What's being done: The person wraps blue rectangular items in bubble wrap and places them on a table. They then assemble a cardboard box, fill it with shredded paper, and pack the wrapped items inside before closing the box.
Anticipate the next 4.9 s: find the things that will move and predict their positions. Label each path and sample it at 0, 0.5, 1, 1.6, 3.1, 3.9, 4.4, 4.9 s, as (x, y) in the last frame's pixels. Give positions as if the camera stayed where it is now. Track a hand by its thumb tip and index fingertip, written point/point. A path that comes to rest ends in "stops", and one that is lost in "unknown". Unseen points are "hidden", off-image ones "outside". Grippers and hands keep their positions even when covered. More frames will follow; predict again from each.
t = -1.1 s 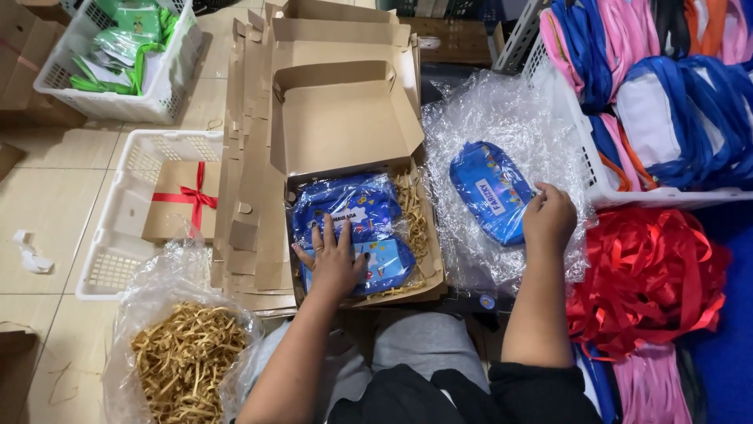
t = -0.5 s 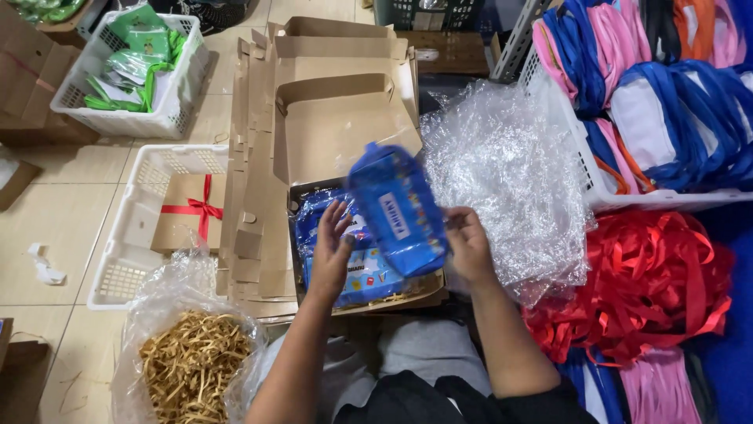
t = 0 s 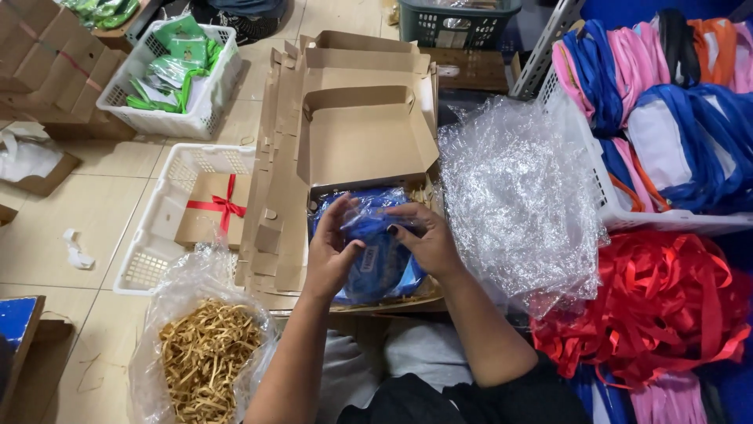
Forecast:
blue plastic-wrapped pouch with white name label: (373, 250) (375, 262) (375, 269) (409, 238) (413, 233) (413, 233) hidden hidden
brown cardboard box with hinged lid: (369, 210) (369, 210) (369, 210) (369, 210) (378, 207) (373, 213) (382, 245) (370, 234)
left hand: (371, 243)/(347, 194) (351, 235)/(339, 212) (346, 251)/(364, 240) (396, 203)/(387, 213) (314, 172)/(302, 150) (302, 198)/(302, 190) (303, 235)/(309, 233) (312, 253)/(301, 235)
right hand: (389, 229)/(388, 210) (401, 230)/(398, 217) (390, 260)/(392, 245) (404, 238)/(404, 191) (439, 161)/(446, 147) (448, 185)/(449, 176) (447, 254)/(446, 227) (412, 249)/(421, 217)

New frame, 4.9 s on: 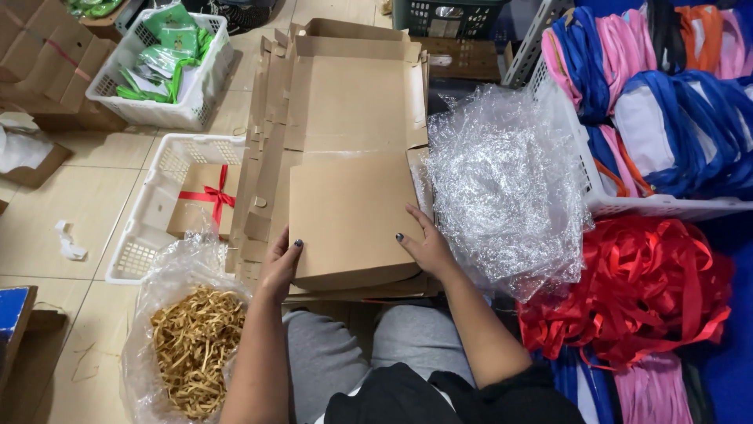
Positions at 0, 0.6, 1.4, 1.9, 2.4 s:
left hand: (298, 243)/(287, 225) (301, 244)/(290, 227) (318, 248)/(291, 228) (314, 242)/(291, 229) (311, 241)/(293, 227)
right hand: (397, 238)/(406, 206) (465, 209)/(461, 189) (440, 251)/(445, 225) (444, 253)/(436, 237) (427, 274)/(438, 240)

